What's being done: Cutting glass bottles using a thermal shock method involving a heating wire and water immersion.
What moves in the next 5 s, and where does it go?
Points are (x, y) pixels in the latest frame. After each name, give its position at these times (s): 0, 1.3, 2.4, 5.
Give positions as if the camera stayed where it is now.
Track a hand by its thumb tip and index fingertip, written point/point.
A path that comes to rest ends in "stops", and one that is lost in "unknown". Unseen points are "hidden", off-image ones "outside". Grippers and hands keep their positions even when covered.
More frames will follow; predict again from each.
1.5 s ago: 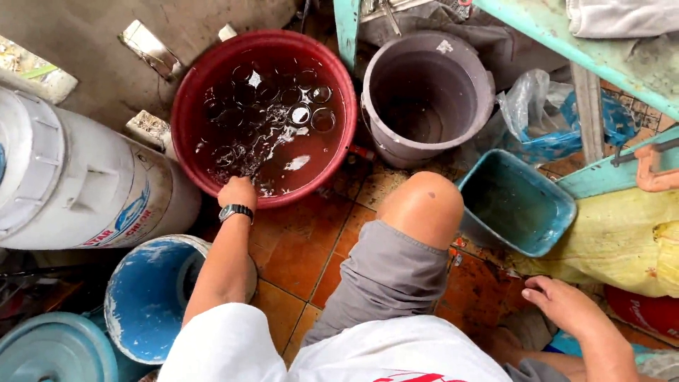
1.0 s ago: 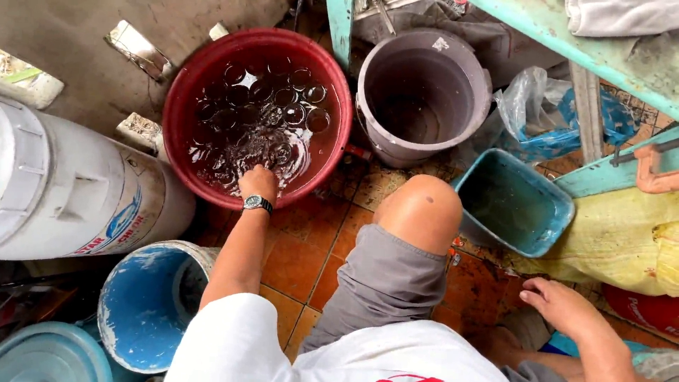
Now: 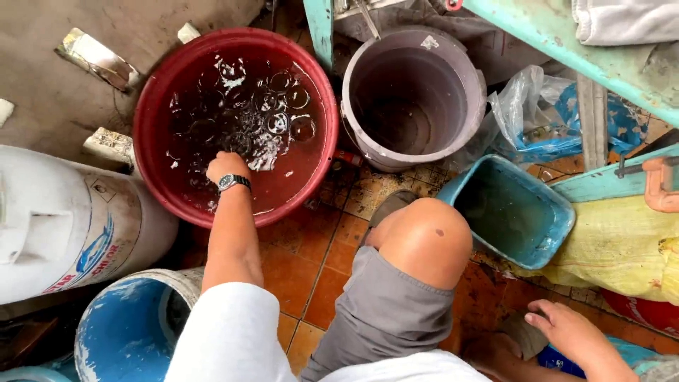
black wire tongs: (234, 143) (387, 65) outside hidden
left hand: (235, 169)/(231, 165) (329, 135)/(332, 110) outside (562, 283)/(576, 279)
right hand: (526, 314)/(529, 308) (552, 340)/(550, 324) (543, 330)/(548, 321) outside

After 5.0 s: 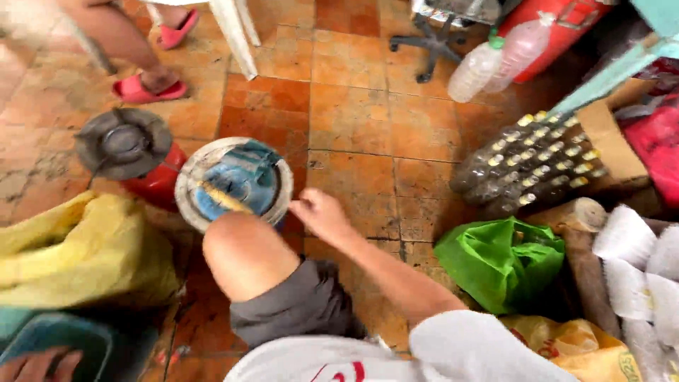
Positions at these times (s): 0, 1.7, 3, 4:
left hand: (90, 336)/(78, 329) outside unknown
right hand: (291, 205)/(299, 207) (369, 287)/(374, 289) (519, 184)/(534, 182) (518, 196)/(520, 195)

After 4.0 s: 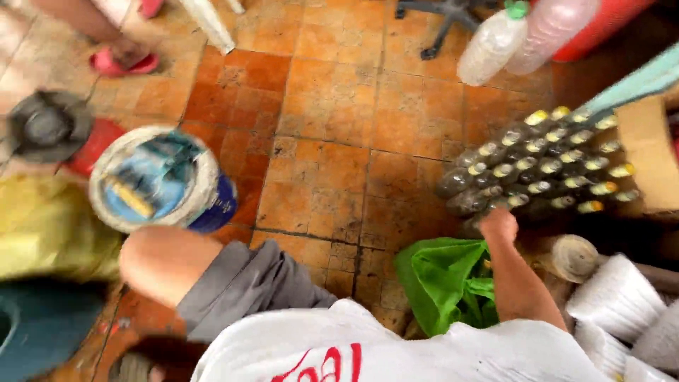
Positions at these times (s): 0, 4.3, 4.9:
clear glass bottle: hidden (355, 189) (293, 195)
right hand: (489, 217)/(496, 215) (367, 186)/(369, 180) (311, 182)/(315, 173)

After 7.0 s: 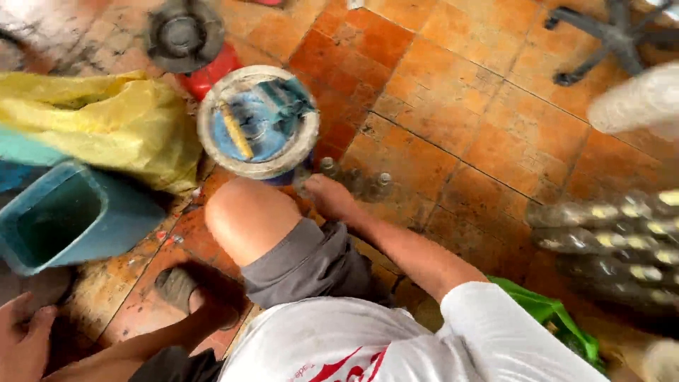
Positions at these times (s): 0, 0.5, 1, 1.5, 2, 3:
clear glass bottle: (568, 240) (568, 243) (568, 247) (448, 244) (337, 224) (306, 220)
right hand: (313, 195)/(310, 196) (541, 217)/(554, 214) (583, 249)/(584, 244) (466, 247)/(456, 241) (342, 228)/(343, 227) (333, 220)/(340, 209)

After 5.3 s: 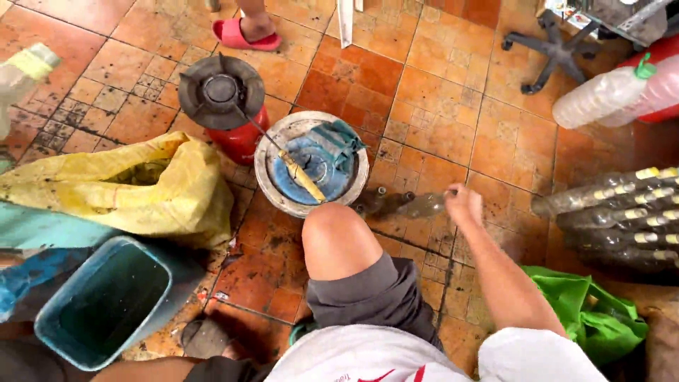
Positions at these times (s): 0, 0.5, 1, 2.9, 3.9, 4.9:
clear glass bottle: (395, 204) (395, 204) hidden (408, 209) (228, 313) outside
clear glass bottle: (425, 205) (445, 187) (193, 285) hidden outside outside
right hand: (444, 196)/(444, 193) (511, 177)/(511, 168) outside/(154, 328) (428, 201)/(426, 199) outside/(220, 377) (382, 197)/(379, 165)

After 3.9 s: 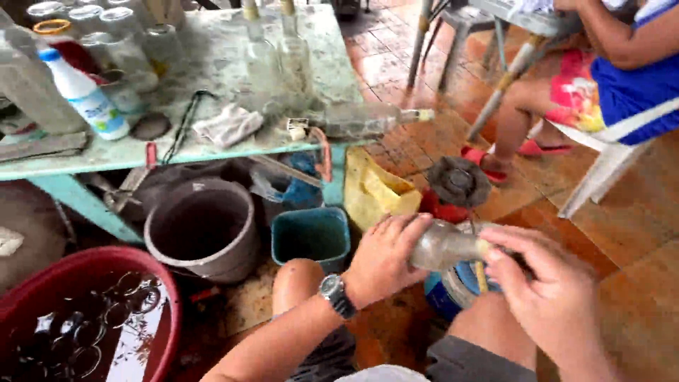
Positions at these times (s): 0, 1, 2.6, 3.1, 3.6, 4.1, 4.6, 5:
clear glass bottle: (518, 337) (518, 337) (518, 337) (529, 351) (626, 318) (484, 86) (346, 53) (330, 59)
clear glass bottle: (446, 247) (214, 53) hidden hidden (236, 67) stops
left hand: (431, 266)/(430, 218) (236, 57)/(189, 42) (299, 197)/(297, 191) (383, 231)/(385, 206) (469, 268)/(480, 244) (381, 255)/(377, 245) (376, 232)/(371, 226) (380, 232)/(373, 229)
right hand: (490, 252)/(485, 235) (544, 314)/(556, 292) (583, 366)/(582, 354) (561, 354)/(559, 353) outside (592, 78)/(597, 59) (360, 6)/(362, 2) outside/(330, 5)

